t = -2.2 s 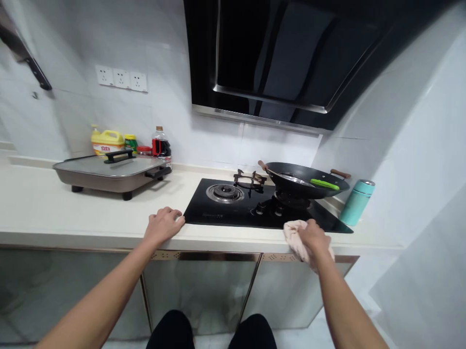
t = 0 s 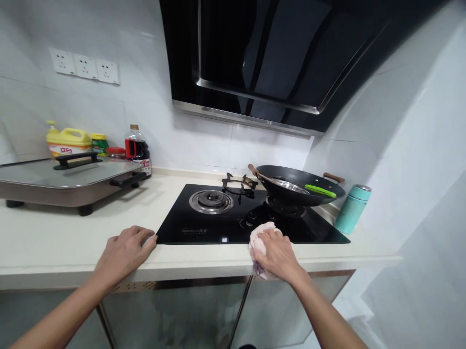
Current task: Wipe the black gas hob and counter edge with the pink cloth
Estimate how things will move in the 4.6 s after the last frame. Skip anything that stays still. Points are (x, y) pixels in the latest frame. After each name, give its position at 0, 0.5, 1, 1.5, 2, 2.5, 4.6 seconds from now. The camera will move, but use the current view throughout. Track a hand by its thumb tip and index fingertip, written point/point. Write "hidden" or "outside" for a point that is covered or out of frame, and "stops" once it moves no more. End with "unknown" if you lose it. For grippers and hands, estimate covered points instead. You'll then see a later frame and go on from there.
pink cloth: (262, 247) (325, 240) (299, 247) (208, 259) (297, 259) (311, 258) (289, 227)
right hand: (255, 249)/(259, 238) (325, 231)/(329, 233) (300, 245)/(305, 249) (215, 287)/(213, 263) (309, 273)/(305, 259) (318, 271)/(318, 253) (290, 228)/(292, 224)

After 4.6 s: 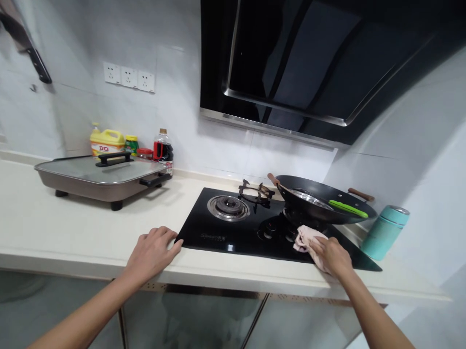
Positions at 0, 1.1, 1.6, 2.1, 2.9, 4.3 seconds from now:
pink cloth: (309, 243) (259, 215) (220, 241) (280, 250) (229, 245) (178, 257)
left hand: (179, 241)/(176, 242) (179, 242)/(176, 245) (178, 241)/(175, 244) (177, 241)/(175, 243) (181, 239)/(176, 238) (163, 228)/(171, 226)
right hand: (311, 245)/(313, 241) (256, 214)/(259, 211) (205, 252)/(212, 241) (284, 253)/(286, 245) (220, 251)/(226, 244) (171, 271)/(168, 253)

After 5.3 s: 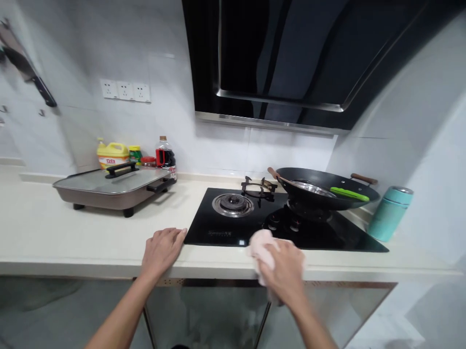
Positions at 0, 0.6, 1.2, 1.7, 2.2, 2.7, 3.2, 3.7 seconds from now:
pink cloth: (267, 252) (304, 258) (332, 238) (285, 265) (314, 270) (368, 274) (237, 269) (245, 284)
left hand: (184, 231)/(183, 235) (183, 233)/(181, 236) (185, 234)/(182, 236) (188, 233)/(183, 236) (186, 234)/(183, 235) (190, 232)/(183, 236) (190, 236)/(186, 229) (256, 312)/(260, 261)
right hand: (263, 259)/(263, 248) (310, 256)/(307, 247) (322, 227)/(327, 223) (283, 281)/(279, 265) (328, 281)/(320, 274) (362, 280)/(364, 262) (233, 275)/(232, 255) (254, 298)/(244, 260)

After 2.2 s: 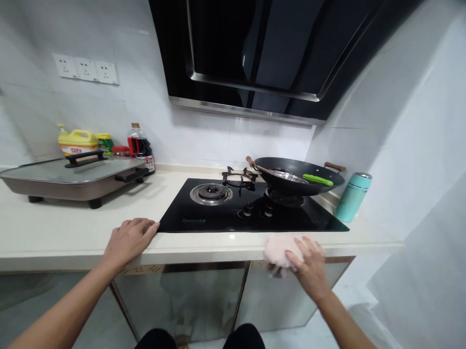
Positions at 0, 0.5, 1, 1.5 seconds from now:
pink cloth: (282, 251) (329, 251) (209, 254) (214, 268)
left hand: (156, 225)/(155, 226) (161, 222)/(155, 226) (160, 226)/(157, 219) (224, 292)/(229, 246)
right hand: (295, 259)/(287, 254) (324, 257)/(327, 241) (205, 261)/(203, 242) (223, 280)/(214, 246)

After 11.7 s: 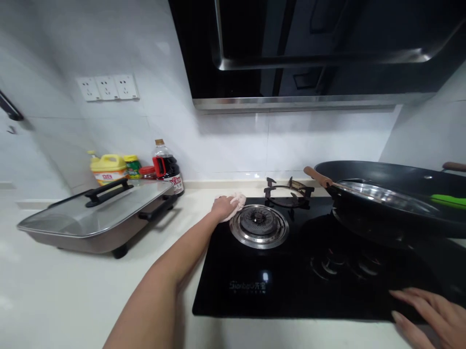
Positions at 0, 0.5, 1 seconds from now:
pink cloth: (235, 204) (240, 240) (309, 310)
left hand: (238, 201)/(234, 199) (243, 249)/(240, 238) (337, 348)/(323, 309)

